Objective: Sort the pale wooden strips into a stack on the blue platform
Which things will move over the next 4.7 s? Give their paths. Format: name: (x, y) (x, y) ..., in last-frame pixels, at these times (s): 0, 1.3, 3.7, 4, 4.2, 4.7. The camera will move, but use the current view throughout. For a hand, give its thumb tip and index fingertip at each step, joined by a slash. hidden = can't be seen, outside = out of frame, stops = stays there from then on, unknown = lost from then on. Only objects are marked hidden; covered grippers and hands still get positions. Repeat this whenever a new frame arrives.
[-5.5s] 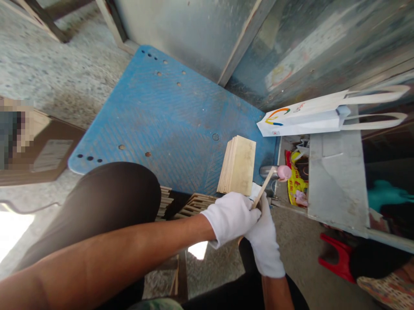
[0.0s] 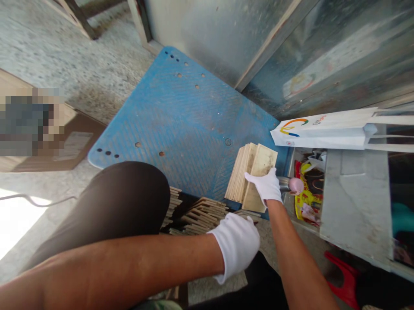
pale wooden strip: hidden (245, 219) (245, 219) (241, 218) (239, 218) (234, 219)

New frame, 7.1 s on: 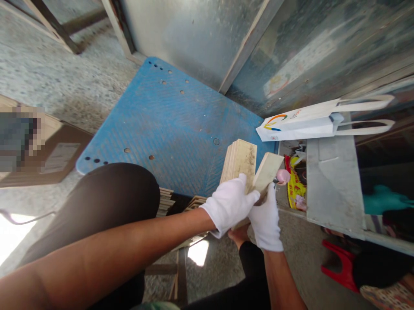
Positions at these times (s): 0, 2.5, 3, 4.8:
pale wooden strip: (266, 175) (247, 164) stops
pale wooden strip: hidden (230, 215) (232, 216) (267, 177)
left hand: (256, 194)/(247, 189) (209, 259)/(212, 255) (214, 253)/(215, 253) (256, 196)/(244, 180)
right hand: (243, 197)/(265, 181) (231, 206)/(256, 204) (237, 210)/(260, 209) (245, 197)/(266, 186)

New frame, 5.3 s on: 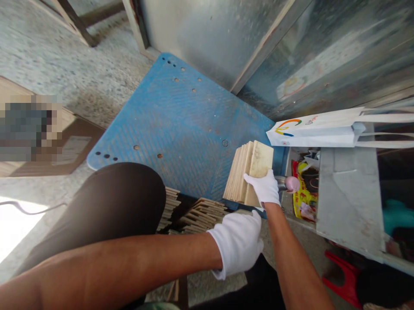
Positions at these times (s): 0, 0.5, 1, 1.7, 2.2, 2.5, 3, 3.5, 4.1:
pale wooden strip: hidden (244, 216) (244, 216) (236, 218) (255, 220) (281, 254) (283, 240) (287, 206) (261, 170)
left hand: (261, 244)/(259, 226) (256, 245)/(252, 230) (226, 269)/(230, 262) (217, 260)/(219, 259) (234, 248)/(233, 243) (254, 248)/(252, 232) (264, 251)/(250, 248) (276, 220)/(265, 222) (244, 240)/(245, 224)
right hand: (245, 176)/(264, 172) (243, 173)/(262, 171) (258, 208)/(265, 209) (237, 207)/(258, 207) (255, 216)/(275, 220) (268, 243)/(304, 239) (268, 247)/(301, 234) unknown

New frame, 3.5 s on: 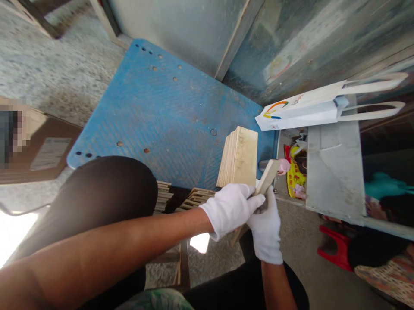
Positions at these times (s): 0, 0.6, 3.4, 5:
pale wooden strip: (266, 181) (247, 154) (249, 161) (249, 161)
left hand: (261, 198)/(252, 202) (233, 221)/(234, 206) (174, 294)/(172, 275) (170, 236)/(166, 232)

